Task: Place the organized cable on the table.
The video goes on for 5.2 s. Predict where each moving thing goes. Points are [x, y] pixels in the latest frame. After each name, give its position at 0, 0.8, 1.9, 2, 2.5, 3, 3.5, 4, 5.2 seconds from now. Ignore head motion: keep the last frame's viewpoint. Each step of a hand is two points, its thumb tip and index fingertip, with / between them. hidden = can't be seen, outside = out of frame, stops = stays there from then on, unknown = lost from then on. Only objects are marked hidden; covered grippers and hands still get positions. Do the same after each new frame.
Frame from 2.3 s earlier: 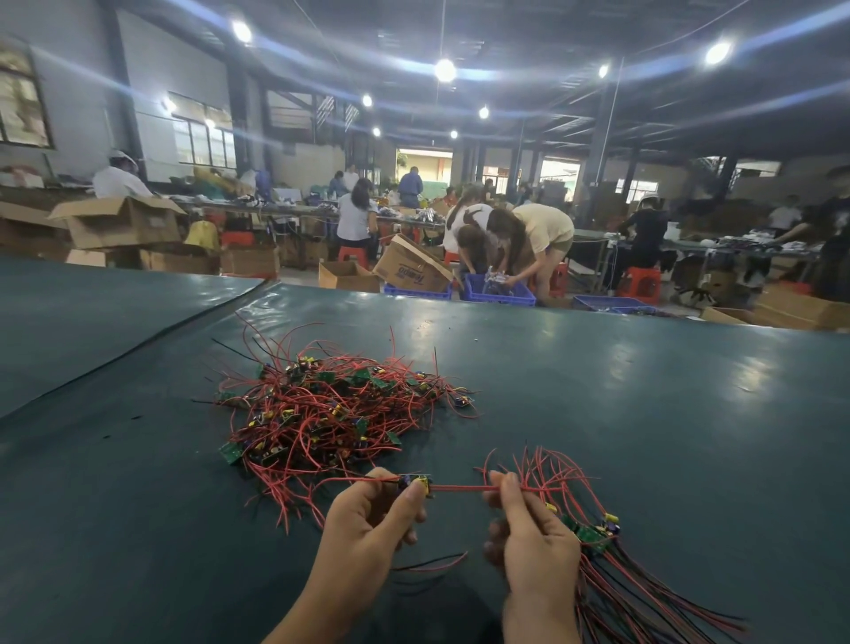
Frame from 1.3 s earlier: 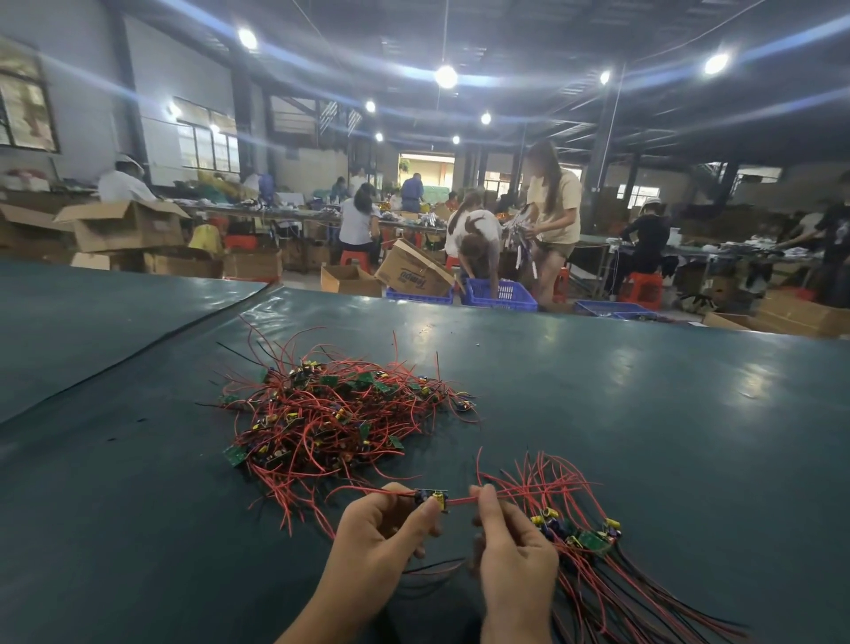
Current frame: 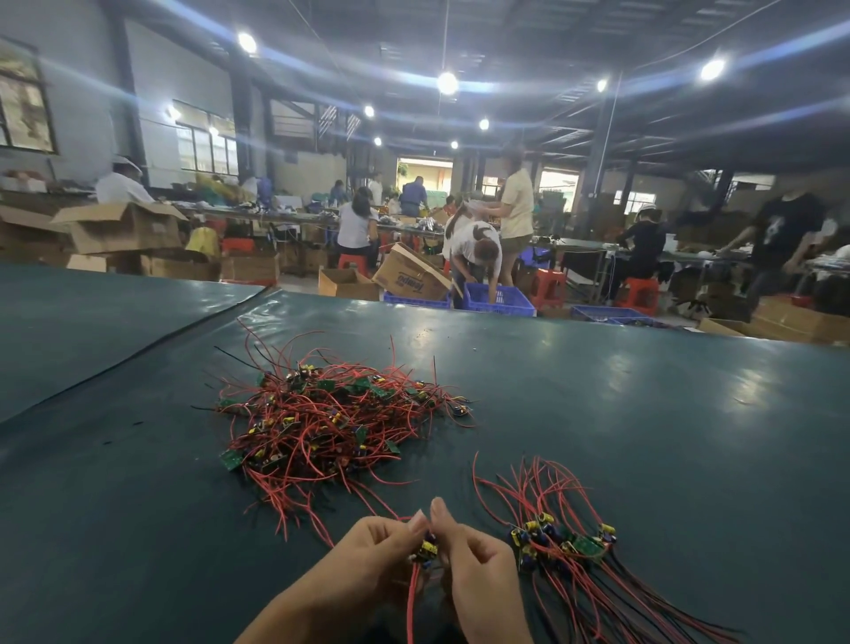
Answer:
small circuit board with red and black wires: [425, 548] [416, 521] [416, 511] [416, 511] [420, 512] [429, 520] [566, 515] [583, 536] hidden
small circuit board with red and black wires: [406, 578] [406, 578] hidden hidden hidden hidden [397, 575] [379, 551] [399, 524]
left hand: [428, 507]/[433, 570] [451, 514]/[451, 551] [431, 505]/[424, 574] [432, 507]/[424, 570] [431, 500]/[422, 570] [423, 498]/[438, 560] [380, 568]/[416, 569] [418, 542]/[428, 539] [407, 538]/[420, 506]
right hand: [425, 501]/[418, 566] [429, 507]/[415, 526] [528, 480]/[515, 491] [498, 483]/[479, 493] [515, 486]/[497, 489] [440, 498]/[410, 550] [530, 506]/[532, 502] [562, 510]/[539, 519] [445, 501]/[429, 521]

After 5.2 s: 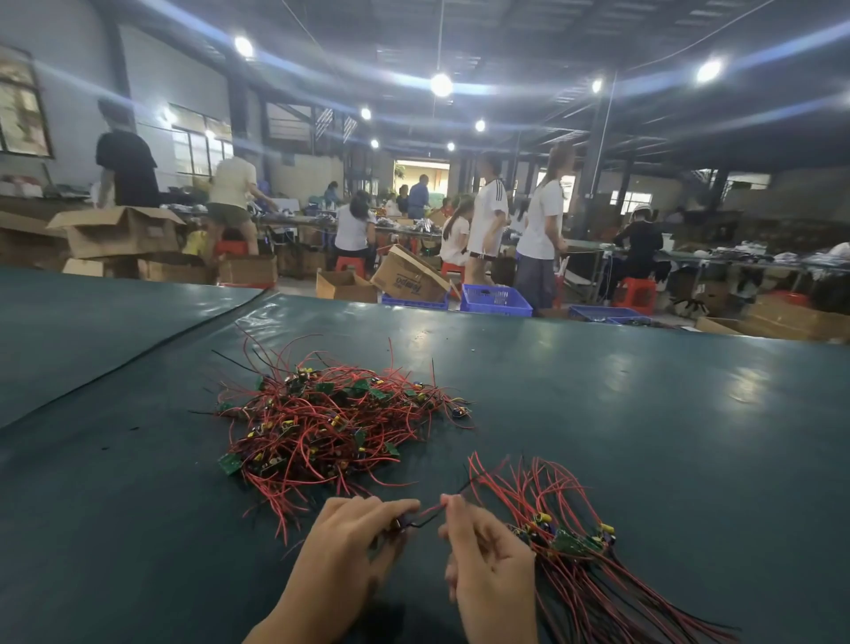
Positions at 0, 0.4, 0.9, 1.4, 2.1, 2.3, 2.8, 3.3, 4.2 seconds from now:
small circuit board with red and black wires: [400, 526] [425, 517] [424, 516] [431, 527] [434, 529] [425, 522] [427, 523] [429, 523] [412, 543]
left hand: [408, 540]/[420, 507] [410, 533]/[418, 487] [411, 496]/[431, 526] [420, 507]/[433, 541] [438, 515]/[432, 541] [426, 508]/[424, 535] [436, 521]/[430, 539] [427, 510]/[423, 536] [419, 489]/[427, 486]
right hand: [445, 502]/[430, 522] [439, 509]/[429, 515] [441, 510]/[427, 517] [444, 505]/[424, 544] [482, 498]/[462, 507] [522, 492]/[505, 497] [435, 503]/[418, 525] [540, 488]/[517, 493] [413, 514]/[394, 540]

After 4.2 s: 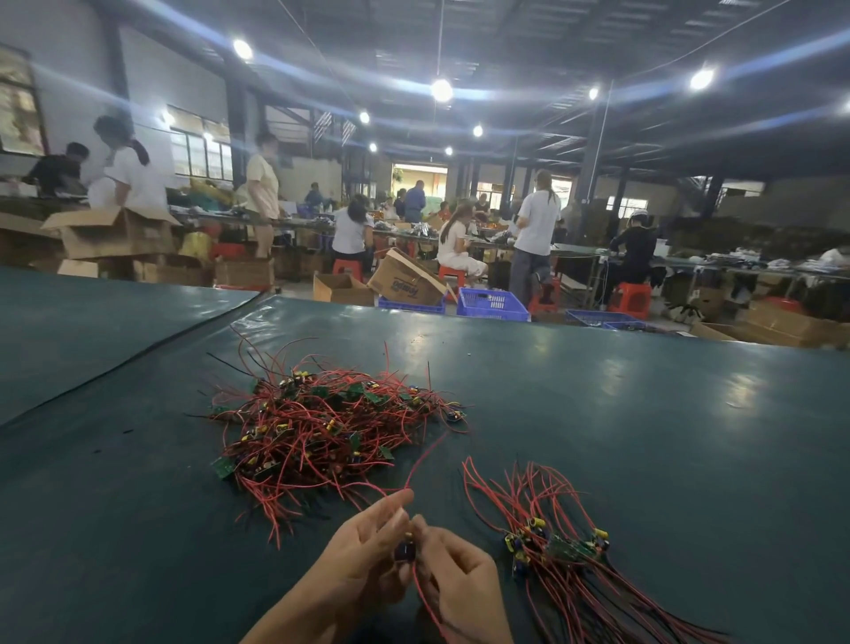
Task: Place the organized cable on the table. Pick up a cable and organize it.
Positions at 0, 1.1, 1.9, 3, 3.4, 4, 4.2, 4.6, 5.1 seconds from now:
small circuit board with red and black wires: [405, 548] [414, 532] [417, 539] [426, 549] [494, 517] [560, 537] stops
small circuit board with red and black wires: hidden hidden hidden hidden hidden hidden hidden [301, 489] [394, 522]
left hand: [412, 493]/[421, 491] [437, 544]/[443, 548] [432, 524]/[416, 577] [440, 524]/[412, 585] [400, 530]/[403, 524] [327, 506]/[312, 464] [307, 500]/[300, 474] [313, 501]/[317, 495] [398, 527]/[403, 524]
right hand: [406, 519]/[387, 545] [418, 522]/[410, 535] [505, 492]/[489, 502] [434, 515]/[410, 576] [516, 505]/[464, 545] [543, 511]/[516, 503] [537, 510]/[512, 504] [531, 509]/[507, 504] [472, 505]/[448, 512]

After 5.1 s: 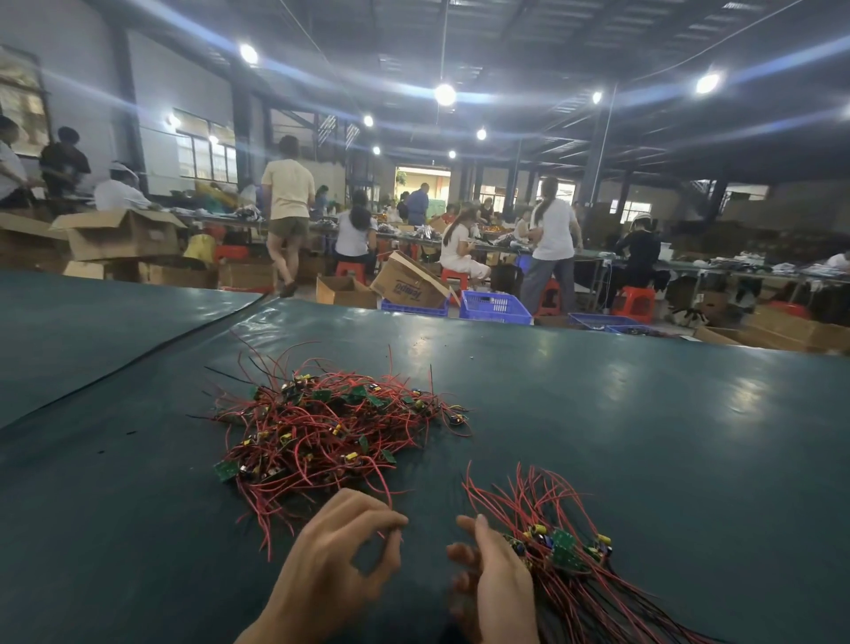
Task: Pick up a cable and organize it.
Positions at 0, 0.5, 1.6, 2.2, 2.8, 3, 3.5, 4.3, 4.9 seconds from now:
small circuit board with red and black wires: [396, 526] [445, 525] [400, 495] [386, 483] [411, 536] [396, 522] [417, 538] [428, 530] [437, 532]
left hand: [400, 531]/[405, 528] [419, 540]/[416, 541] [391, 517]/[400, 489] [372, 488]/[391, 475] [433, 561]/[436, 533] [407, 533]/[408, 491] [412, 529]/[409, 482] [411, 534]/[391, 529] [427, 521]/[445, 558]
right hand: [474, 510]/[450, 516] [451, 526]/[432, 528] [393, 556]/[395, 567] [405, 537]/[421, 509] [426, 533]/[472, 477] [402, 538]/[470, 478] [423, 530]/[417, 543] [438, 522]/[422, 554] [439, 517]/[423, 532]

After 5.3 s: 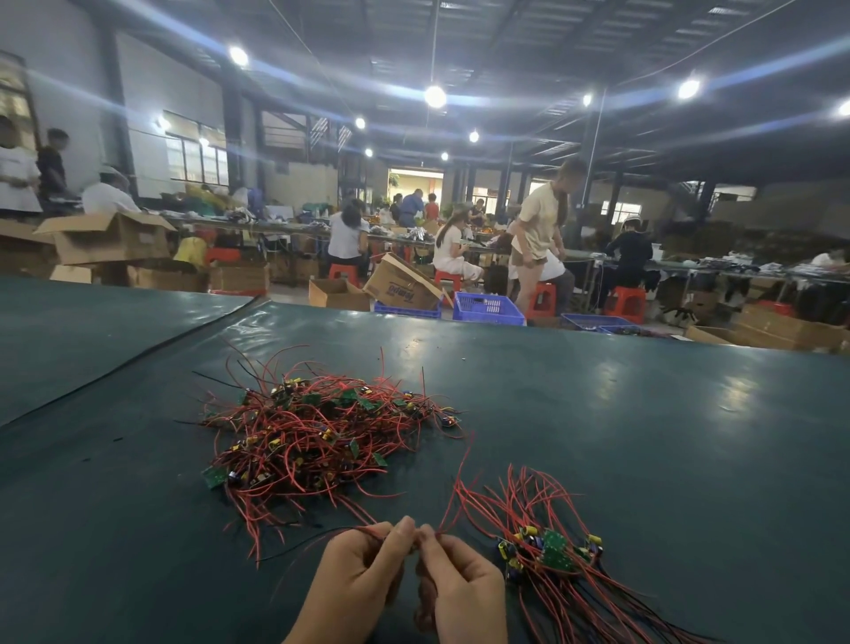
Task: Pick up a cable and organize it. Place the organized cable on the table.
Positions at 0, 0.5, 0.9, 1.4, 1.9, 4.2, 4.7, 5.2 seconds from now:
small circuit board with red and black wires: [412, 539] [394, 537] [397, 536] [393, 538] [375, 493] [407, 531] [404, 534] [411, 545]
left hand: [412, 520]/[409, 562] [405, 514]/[383, 578] [404, 517]/[395, 570] [406, 511]/[391, 583] [377, 495]/[391, 480] unknown
right hand: [412, 531]/[399, 557] [491, 507]/[475, 512] [403, 520]/[387, 549] [490, 505]/[473, 512] [532, 488]/[476, 494] [413, 517]/[398, 559] [407, 530]/[400, 551] [435, 506]/[409, 528]

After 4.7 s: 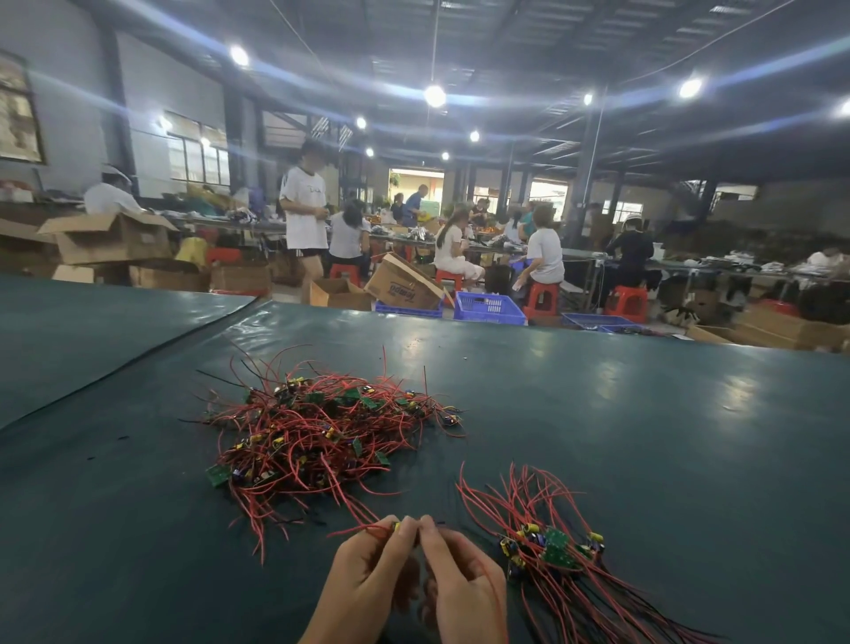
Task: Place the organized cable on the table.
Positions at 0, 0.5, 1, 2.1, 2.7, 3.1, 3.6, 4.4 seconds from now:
small circuit board with red and black wires: [409, 530] [415, 540] [373, 510] [407, 538] [530, 514] [548, 509] [526, 528] [526, 528]
right hand: [410, 526]/[404, 547] [439, 502]/[413, 525] [453, 503]/[436, 522] [411, 513]/[387, 537] [544, 464]/[509, 477] [539, 498]/[543, 454] [472, 494]/[486, 450] [419, 542]/[424, 497]

